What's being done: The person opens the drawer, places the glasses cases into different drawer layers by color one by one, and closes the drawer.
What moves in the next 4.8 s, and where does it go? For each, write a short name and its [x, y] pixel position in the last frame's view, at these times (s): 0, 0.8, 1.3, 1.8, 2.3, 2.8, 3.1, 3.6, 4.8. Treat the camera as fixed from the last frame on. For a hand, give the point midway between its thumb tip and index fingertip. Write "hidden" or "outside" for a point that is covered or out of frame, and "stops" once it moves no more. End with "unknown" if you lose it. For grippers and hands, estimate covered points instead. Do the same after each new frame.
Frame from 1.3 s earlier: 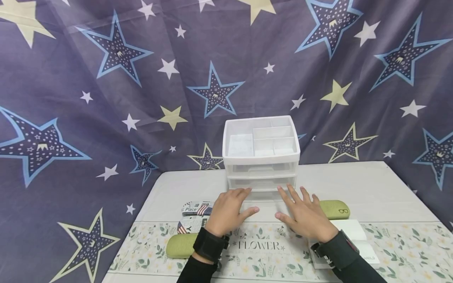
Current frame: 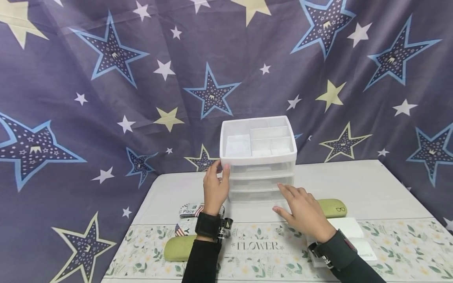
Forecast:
right hand: [268, 194] [254, 174] [249, 170] [247, 168] [247, 167] stops

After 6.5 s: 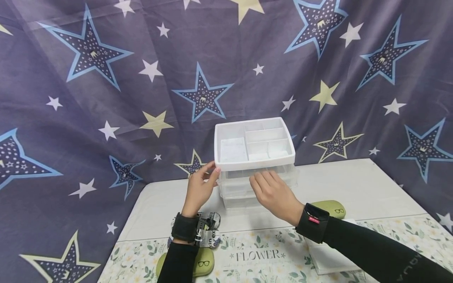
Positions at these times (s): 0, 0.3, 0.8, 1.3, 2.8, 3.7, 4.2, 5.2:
clear plastic drawer: [256, 178] [257, 179] [257, 181] [258, 183] [261, 190] [262, 193] stops
right hand: [246, 178] [247, 180] [247, 183] [248, 185] [251, 196] [252, 202] [250, 229] [286, 255]

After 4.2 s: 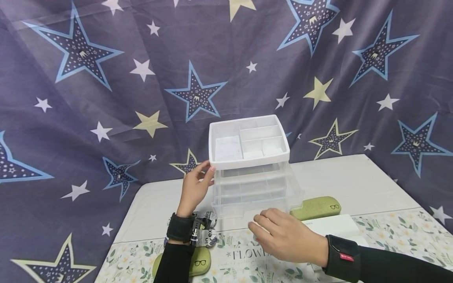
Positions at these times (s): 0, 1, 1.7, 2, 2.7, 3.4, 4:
white rectangular case: [332, 257] [332, 257] [332, 257] [332, 257] [340, 254] [341, 256] [339, 229]
right hand: [245, 228] [281, 253] [307, 252] [313, 251] [320, 256] [324, 257] [325, 229]

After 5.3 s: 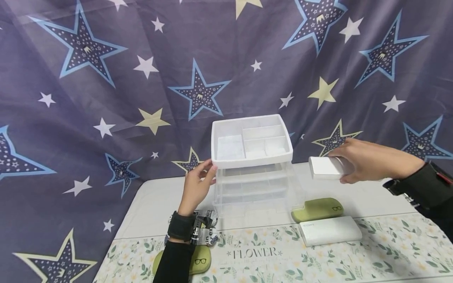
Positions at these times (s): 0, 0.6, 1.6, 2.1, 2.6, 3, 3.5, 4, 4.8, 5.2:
white rectangular case: [337, 167] [320, 157] [284, 163] [270, 168] [263, 173] [264, 177] [264, 182] [265, 186] stops
right hand: [323, 170] [306, 161] [275, 169] [260, 173] [251, 180] [252, 185] [251, 188] [254, 192] [263, 191] [272, 193]

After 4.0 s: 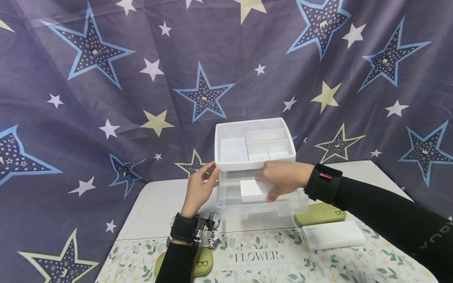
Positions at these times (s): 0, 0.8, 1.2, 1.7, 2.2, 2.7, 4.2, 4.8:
right hand: [257, 194] [267, 193] [276, 195] [279, 194] [278, 190] [276, 185] [298, 173] [313, 199]

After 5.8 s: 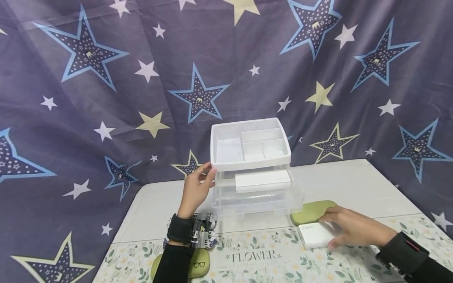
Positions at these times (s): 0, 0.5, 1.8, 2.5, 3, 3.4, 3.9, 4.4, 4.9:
white rectangular case: [328, 233] [329, 236] [330, 224] [335, 189] [329, 170] [321, 162] [307, 160] [287, 164] [267, 174]
right hand: [312, 232] [312, 236] [316, 223] [323, 190] [318, 172] [312, 164] [297, 162] [277, 165] [257, 176]

